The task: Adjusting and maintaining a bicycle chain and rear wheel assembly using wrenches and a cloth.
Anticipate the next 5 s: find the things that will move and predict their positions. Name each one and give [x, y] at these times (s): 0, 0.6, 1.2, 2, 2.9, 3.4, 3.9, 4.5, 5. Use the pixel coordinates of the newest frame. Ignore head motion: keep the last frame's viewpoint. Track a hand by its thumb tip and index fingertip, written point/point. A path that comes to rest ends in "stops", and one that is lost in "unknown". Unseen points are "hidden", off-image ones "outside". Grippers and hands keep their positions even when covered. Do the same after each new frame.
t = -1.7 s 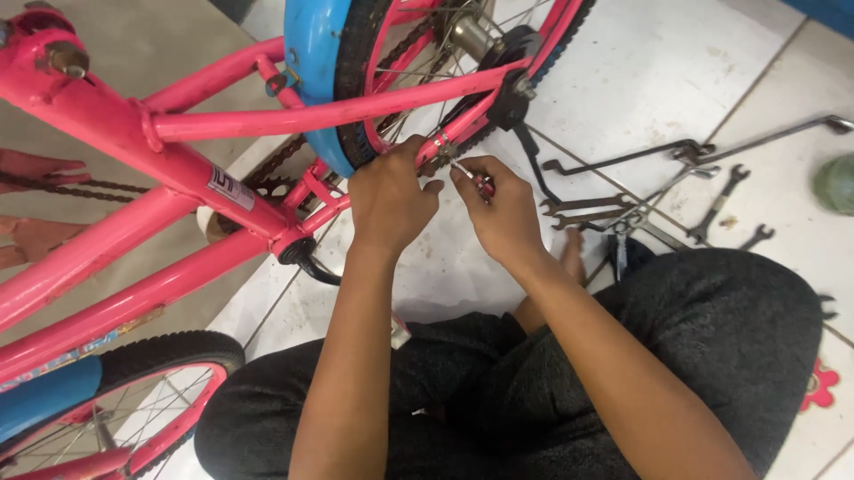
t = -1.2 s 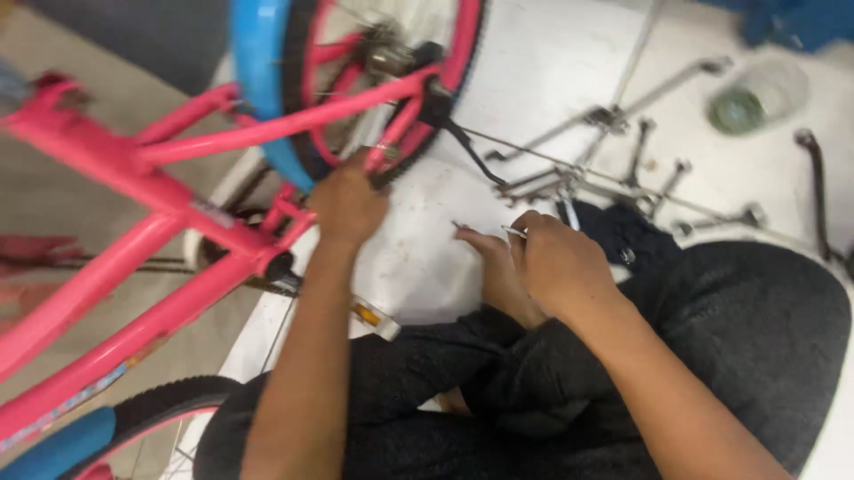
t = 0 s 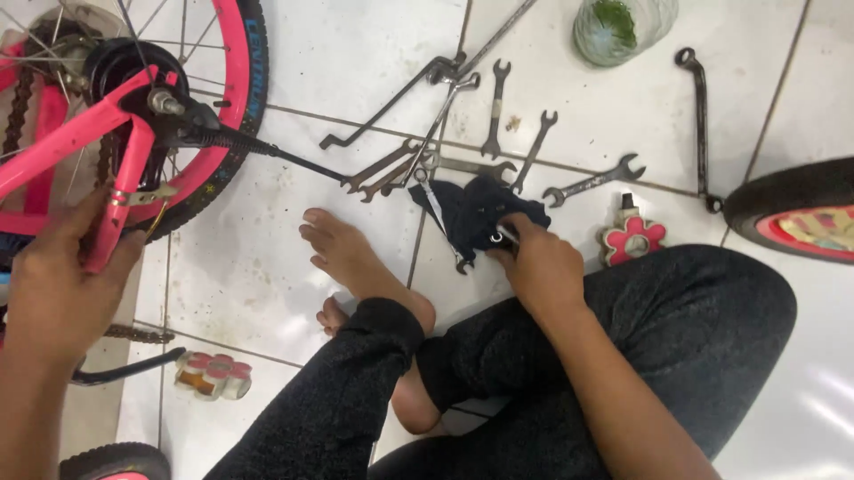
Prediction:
stubby red-handled screwdriver: [510, 236] [512, 232] [513, 226] [515, 215] hidden hidden hidden hidden [509, 204]
left hand: [131, 247]/[106, 192] [317, 237]/[301, 208] [433, 246]/[470, 211] [467, 204]/[464, 192] [469, 216]/[466, 203] [449, 214]/[451, 210] [449, 212]/[446, 193] [442, 221]/[458, 205] [440, 220]/[456, 205]
right hand: [494, 254]/[506, 225] [501, 242]/[505, 221] [492, 232]/[504, 220] [500, 227]/[515, 205] [481, 216]/[477, 190] [465, 216]/[462, 210] [470, 202]/[461, 189] [511, 201]/[503, 193] [495, 210]/[498, 199]

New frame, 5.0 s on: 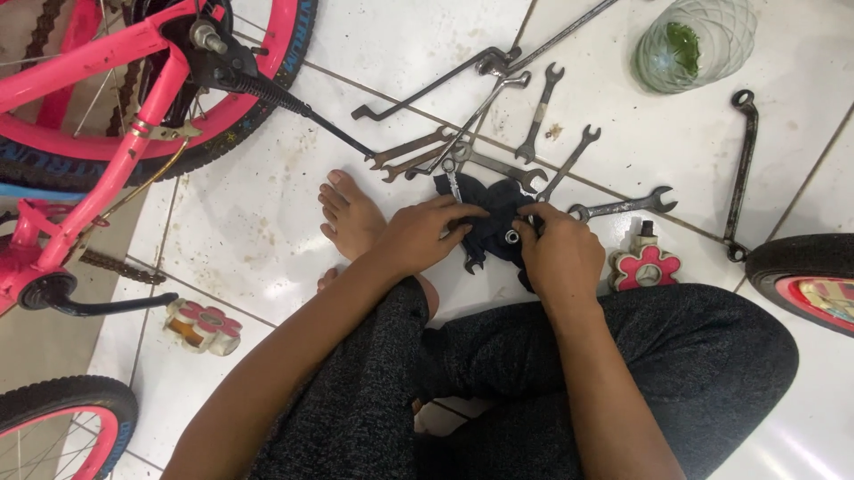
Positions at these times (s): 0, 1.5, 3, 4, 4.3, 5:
right hand: [521, 227]/[526, 217] [508, 224]/[508, 203] [483, 234]/[488, 199] stops

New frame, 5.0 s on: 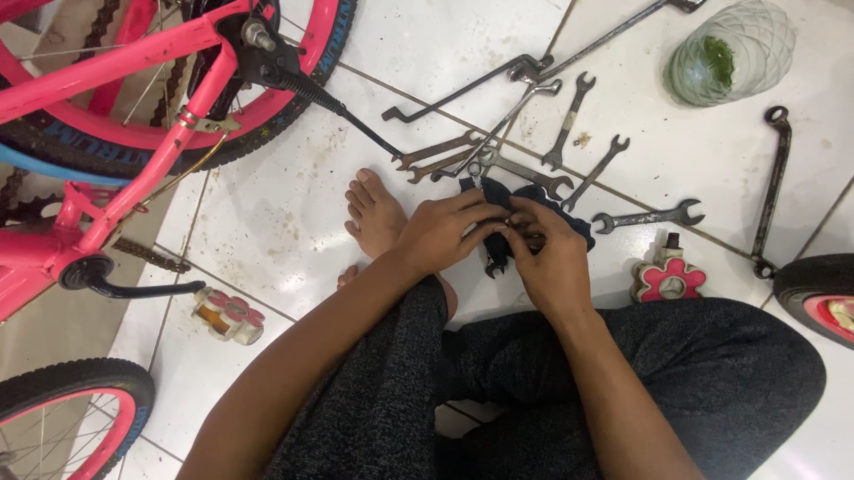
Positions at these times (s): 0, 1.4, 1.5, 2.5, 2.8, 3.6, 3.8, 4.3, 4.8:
left hand: [496, 222]/[507, 211] [500, 225]/[503, 213] [498, 224]/[503, 213] [493, 225]/[497, 219] [487, 222]/[493, 210] [489, 230]/[500, 221] [446, 301]/[451, 293] [321, 402]/[337, 371] [362, 334]/[377, 295]
right hand: [507, 231]/[514, 201] [539, 226]/[534, 199] [537, 226]/[531, 200] [521, 225]/[520, 202] [517, 229]/[519, 197] [516, 243]/[504, 209] [500, 287]/[481, 253] [329, 413]/[313, 359] [371, 391]/[377, 314]

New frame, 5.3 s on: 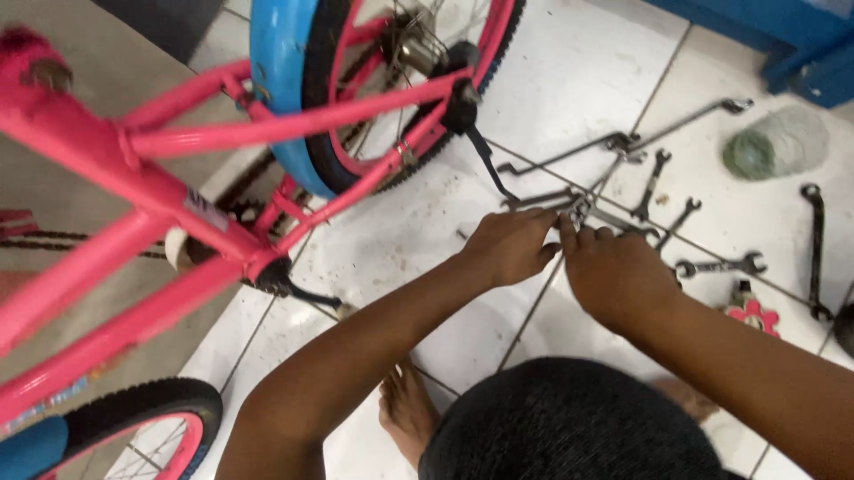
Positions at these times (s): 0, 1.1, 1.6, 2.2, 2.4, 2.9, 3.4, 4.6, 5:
left hand: [550, 248]/[554, 229] [473, 267]/[458, 219] [482, 247]/[454, 194] [558, 267]/[557, 211] [588, 270]/[592, 222] [548, 304]/[554, 295] [604, 284]/[612, 267] [611, 275]/[620, 262] [620, 278]/[631, 269]
right hand: [591, 265]/[577, 232] [481, 305]/[478, 225] [499, 287]/[471, 217] [580, 284]/[575, 225] [620, 301]/[621, 239] [646, 311]/[644, 292] [677, 277]/[672, 262] [705, 291]/[720, 265] [688, 288]/[702, 268]

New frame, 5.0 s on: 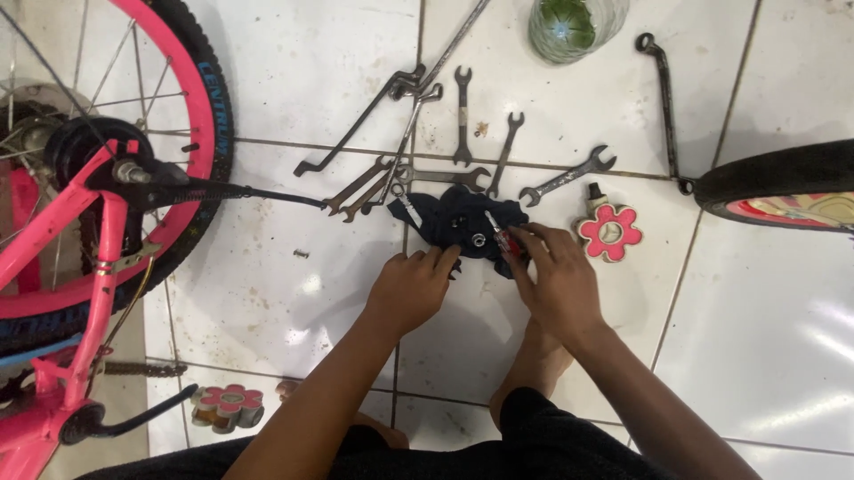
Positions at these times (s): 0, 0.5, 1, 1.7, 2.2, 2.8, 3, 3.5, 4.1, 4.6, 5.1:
small metal screw: [300, 253] [300, 253] [305, 250] [368, 257] [367, 253] [365, 247] stops
left hand: [441, 266]/[454, 247] [357, 283]/[351, 256] [284, 264]/[279, 259] [318, 284]/[307, 267] [159, 339]/[89, 291] [151, 300]/[111, 258] [134, 296]/[113, 260] [125, 304]/[99, 271] [128, 281]/[123, 277] [99, 275]/[105, 259] [103, 270]/[104, 246]
right hand: [509, 254]/[513, 229] [422, 260]/[406, 245] [376, 272]/[348, 263] [346, 271]/[338, 262] [331, 265]/[324, 247] [138, 327]/[141, 287] [79, 320]/[75, 273] [120, 299]/[77, 266] [271, 312]/[240, 267] [532, 321]/[519, 279] [485, 248]/[496, 217]

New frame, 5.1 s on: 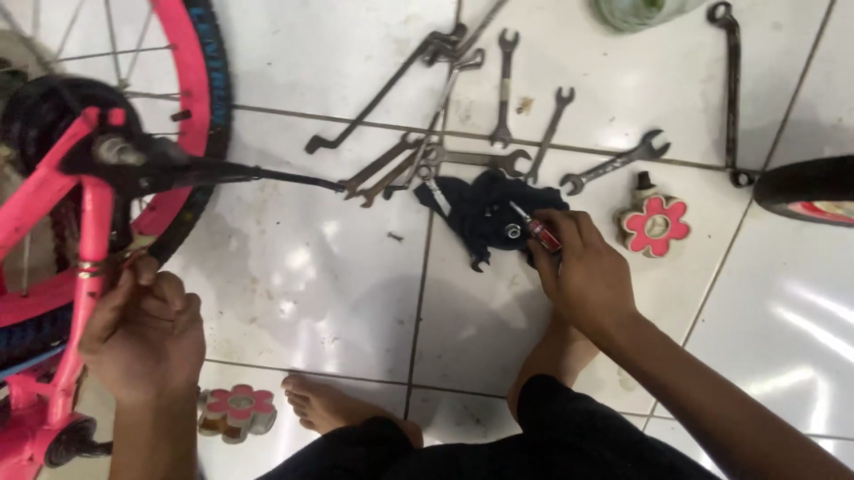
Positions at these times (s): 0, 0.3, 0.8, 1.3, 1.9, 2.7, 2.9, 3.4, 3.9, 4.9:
stubby red-handled screwdriver: [540, 231] [411, 266] [178, 290] [161, 299] [158, 293] [161, 302] [166, 295] [146, 312] [162, 300] [146, 299]
left hand: [125, 282]/[126, 254] [132, 307]/[132, 282] [111, 323]/[137, 333] [90, 324]/[119, 345] [97, 321]/[119, 338] [105, 319]/[132, 339] [97, 318]/[124, 338] [105, 323]/[113, 356] [100, 329]/[116, 357] [125, 318]/[133, 340]
right hand: [534, 244]/[546, 213] [429, 293]/[406, 247] [167, 319]/[182, 282] [144, 316]/[148, 288] [140, 309]/[144, 280] [134, 267]/[149, 308] [119, 315]/[165, 290] [105, 284]/[140, 322] [137, 271]/[147, 307] [94, 309]/[118, 298]

